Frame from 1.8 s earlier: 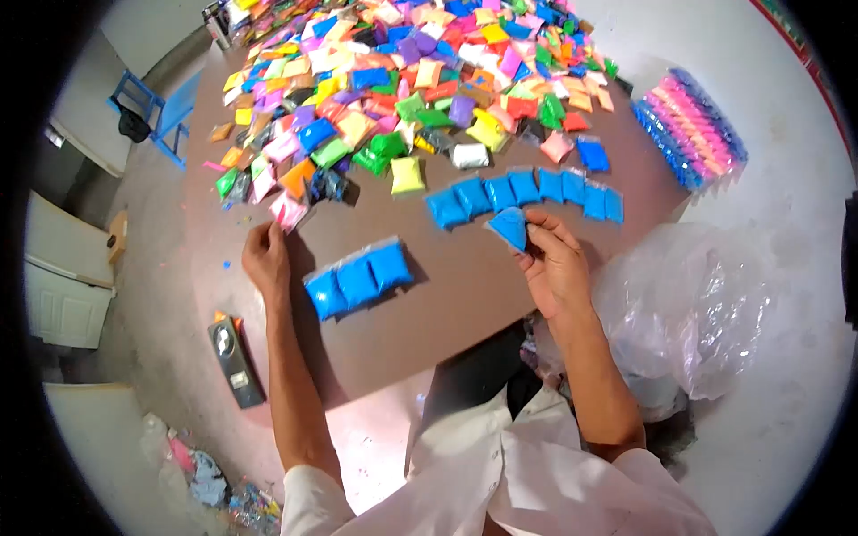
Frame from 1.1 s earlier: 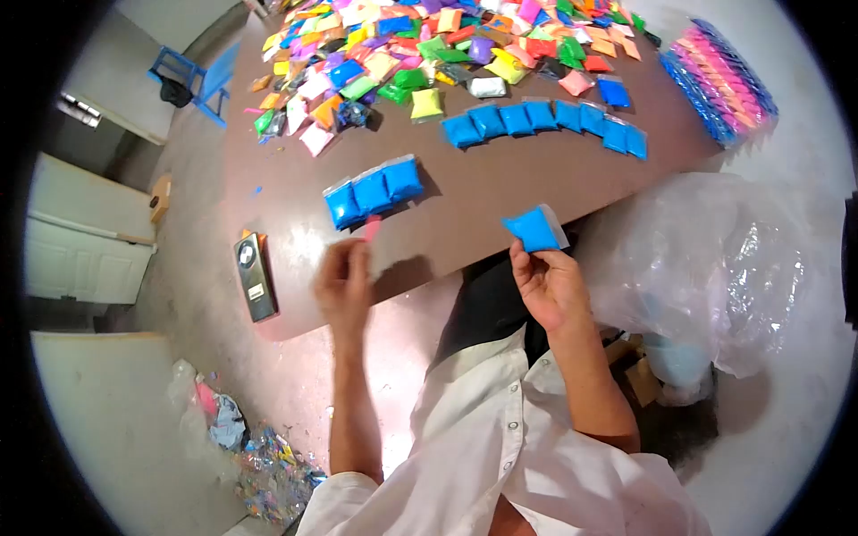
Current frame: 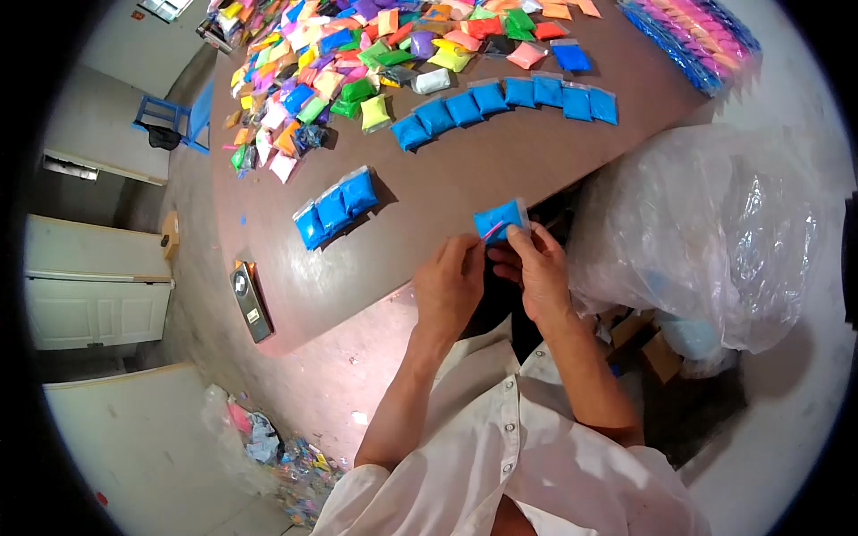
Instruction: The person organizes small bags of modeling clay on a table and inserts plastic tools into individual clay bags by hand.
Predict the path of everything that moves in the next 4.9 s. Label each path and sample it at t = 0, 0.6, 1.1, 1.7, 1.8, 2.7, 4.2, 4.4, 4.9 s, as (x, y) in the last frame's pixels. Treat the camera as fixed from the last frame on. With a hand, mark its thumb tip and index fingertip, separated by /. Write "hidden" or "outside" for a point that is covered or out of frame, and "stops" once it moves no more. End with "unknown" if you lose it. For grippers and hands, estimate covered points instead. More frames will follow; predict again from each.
small pink plastic tool: (492, 232) (477, 195) (467, 198) (502, 221) (478, 213) (503, 216) (499, 213) (510, 229) (510, 222)
left hand: (479, 246)/(476, 240) (471, 204)/(468, 206) (458, 209)/(453, 212) (485, 231)/(481, 233) (469, 222)/(464, 227) (486, 221)/(484, 222) (488, 217)/(484, 218) (493, 229)/(489, 228) (498, 224)/(492, 226)
right hand: (513, 227)/(503, 229) (511, 225)/(512, 232) (512, 223)/(514, 232) (513, 225)/(513, 231) (515, 225)/(515, 231) (517, 230)/(515, 224) (510, 240)/(503, 193) stops

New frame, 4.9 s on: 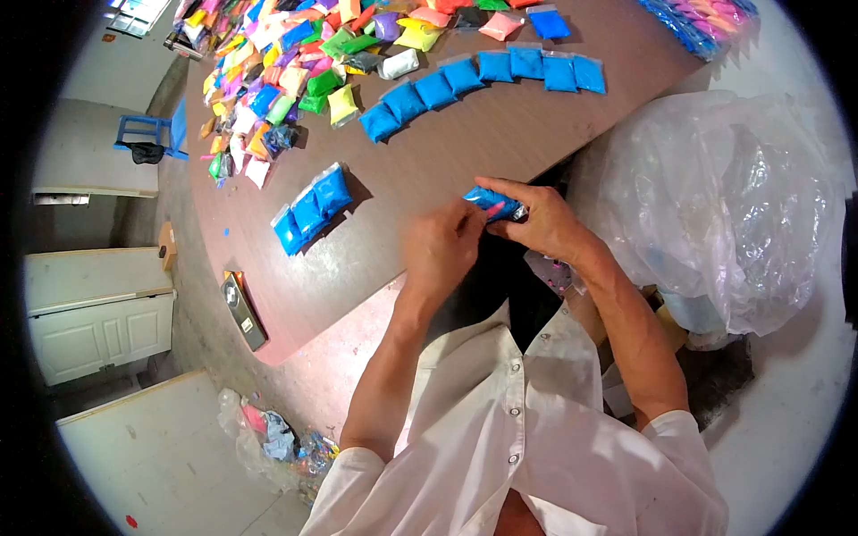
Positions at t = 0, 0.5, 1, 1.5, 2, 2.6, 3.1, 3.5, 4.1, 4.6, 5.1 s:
blue clay bag: (493, 204) (492, 202) (495, 205) (495, 205) (493, 205) (490, 203) (493, 205) (494, 205) (511, 189) stops
small pink plastic tool: (492, 210) (492, 210) (478, 195) (482, 202) (482, 201) (492, 212) (477, 203) (481, 202) (508, 199) (516, 213) (506, 206)
left hand: (478, 214)/(473, 216) (475, 214)/(472, 216) (471, 206)/(468, 211) (469, 212)/(467, 213) (474, 218)/(475, 207) (479, 222)/(483, 215) (467, 215)/(467, 212) (469, 215)/(468, 209) (491, 211)/(494, 206) (492, 218)/(499, 212) (488, 222)/(491, 216)
right hand: (495, 227)/(479, 181) (492, 226)/(481, 183) (494, 227)/(482, 183) (494, 226)/(480, 185) (493, 226)/(480, 184) (492, 225)/(479, 184) (493, 226)/(479, 184) (493, 228)/(479, 184) (527, 216)/(506, 164) (528, 218)/(504, 169) (527, 208)/(501, 162)

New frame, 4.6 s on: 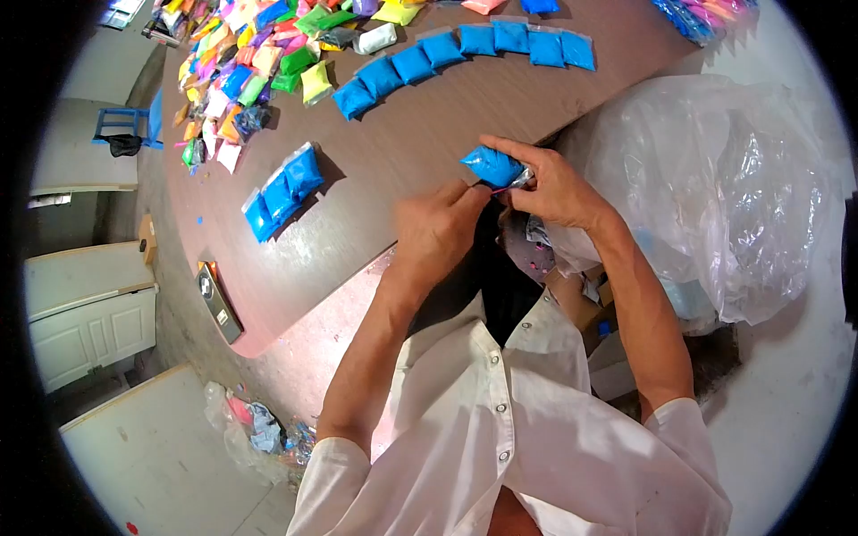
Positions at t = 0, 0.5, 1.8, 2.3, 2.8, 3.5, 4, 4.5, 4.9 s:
blue clay bag: (492, 166) (489, 167) (493, 152) (494, 152) (496, 152) (499, 154) stops
small pink plastic tool: (497, 192) (487, 184) (503, 184) (486, 155) (478, 148) (484, 148) (484, 149) (482, 144) (490, 160)
left hand: (472, 197)/(479, 191) (468, 202)/(471, 195) (482, 197)/(491, 189) (476, 173)/(481, 164) (462, 157)/(463, 150) (469, 159)/(471, 158) (477, 158)/(474, 160) (473, 153)/(472, 154) (487, 171)/(482, 175)
right hand: (511, 197)/(485, 145) (509, 186)/(482, 138) (513, 154)/(488, 137) (514, 154)/(489, 138) (512, 154)/(488, 135) (513, 159)/(489, 137) (512, 156)/(488, 133) (514, 161)/(496, 130) (514, 164)/(511, 143)

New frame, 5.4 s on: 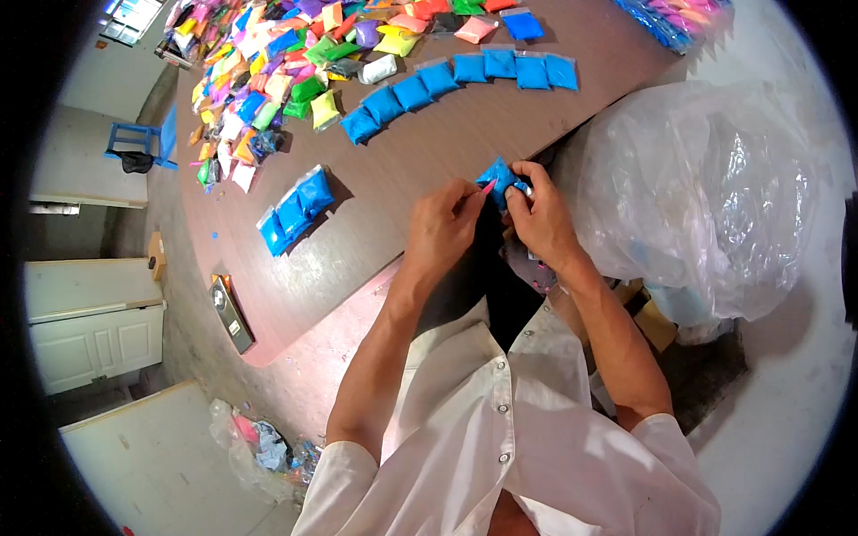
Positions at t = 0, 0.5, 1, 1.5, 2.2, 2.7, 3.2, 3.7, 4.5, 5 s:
blue clay bag: (501, 181) (501, 180) (514, 183) (466, 158) (453, 163) (458, 161) (453, 157) (462, 159) stops
small pink plastic tool: (488, 188) (494, 182) (505, 180) (397, 213) (354, 241) (415, 202) (441, 169) (460, 167) stops
left hand: (480, 196)/(475, 197) (485, 192)/(483, 190) (493, 185)/(491, 184) (392, 226)/(389, 226) (353, 252)/(347, 251) (408, 213)/(407, 210) (433, 176)/(430, 174) (454, 169)/(449, 169) stops
right hand: (510, 189)/(511, 173) (507, 190)/(509, 192) (519, 199)/(527, 192) (466, 181)/(466, 162) (478, 190)/(458, 157) (478, 185)/(482, 150) (469, 179)/(450, 147) (474, 183)/(452, 143) stops

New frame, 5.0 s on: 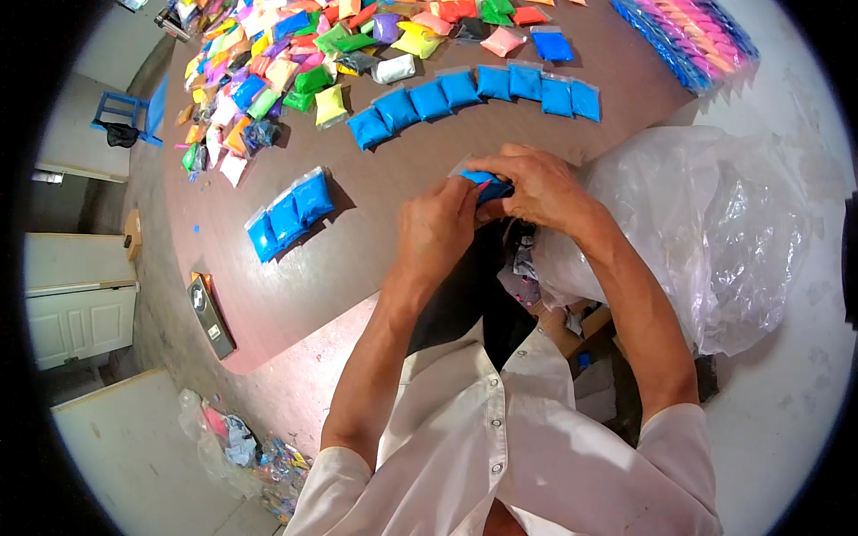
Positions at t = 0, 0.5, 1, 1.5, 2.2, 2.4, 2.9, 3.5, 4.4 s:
blue clay bag: (487, 185) (488, 185) (485, 187) (484, 186) (480, 186) (481, 188) (479, 191) (432, 154) (414, 147)
small pink plastic tool: (481, 188) (481, 180) (477, 186) (470, 182) (482, 208) (470, 193) (498, 229) (452, 234) hidden
left hand: (474, 193)/(469, 190) (471, 189)/(468, 187) (469, 194)/(466, 191) (460, 193)/(458, 191) (467, 212)/(466, 209) (458, 204)/(457, 201) (477, 231)/(479, 226) (440, 246)/(438, 241) (506, 275)/(513, 263)
right hand: (489, 213)/(472, 170) (487, 215)/(470, 168) (493, 211)/(475, 171) (489, 215)/(472, 166) (492, 215)/(471, 169) (494, 224)/(471, 170) (503, 231)/(467, 170) (439, 188)/(432, 137) (433, 170)/(419, 148)

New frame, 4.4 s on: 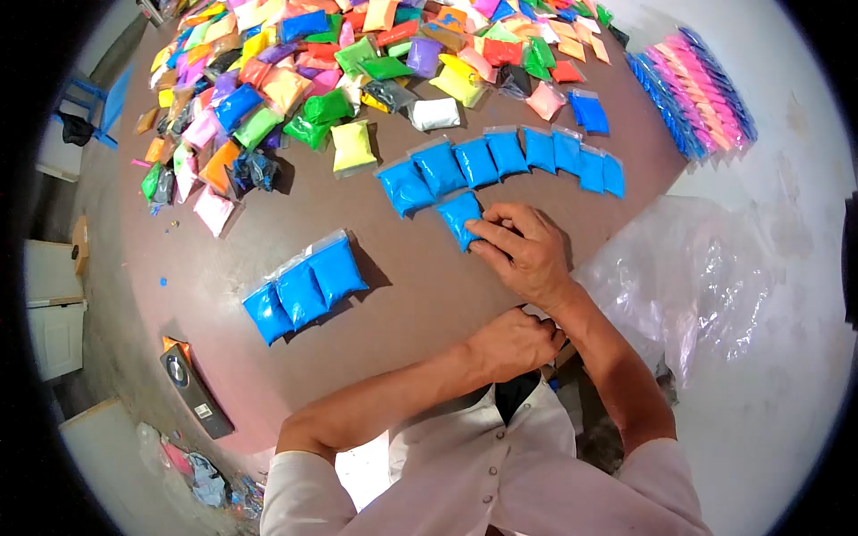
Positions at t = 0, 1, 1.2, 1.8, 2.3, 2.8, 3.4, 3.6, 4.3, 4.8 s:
blue clay bag: (461, 218) (524, 200) (523, 200) (525, 199) (525, 199) (518, 204) (381, 250) (380, 248) (529, 215) (544, 205)
left hand: (540, 347)/(546, 336) (534, 355)/(534, 346) (534, 355)/(535, 345) (540, 353)/(540, 344) (544, 353)/(542, 345) (539, 351)/(539, 349) (557, 341)/(568, 328) (559, 344)/(570, 332) (535, 353)/(536, 345) (538, 355)/(540, 351)
right hand: (482, 248)/(476, 226) (543, 226)/(543, 203) (540, 226)/(541, 203) (563, 222)/(555, 199) (563, 219)/(551, 202) (537, 231)/(532, 208) (409, 272)/(393, 258) (408, 270)/(390, 255) (545, 244)/(541, 227) (593, 209)/(591, 195)

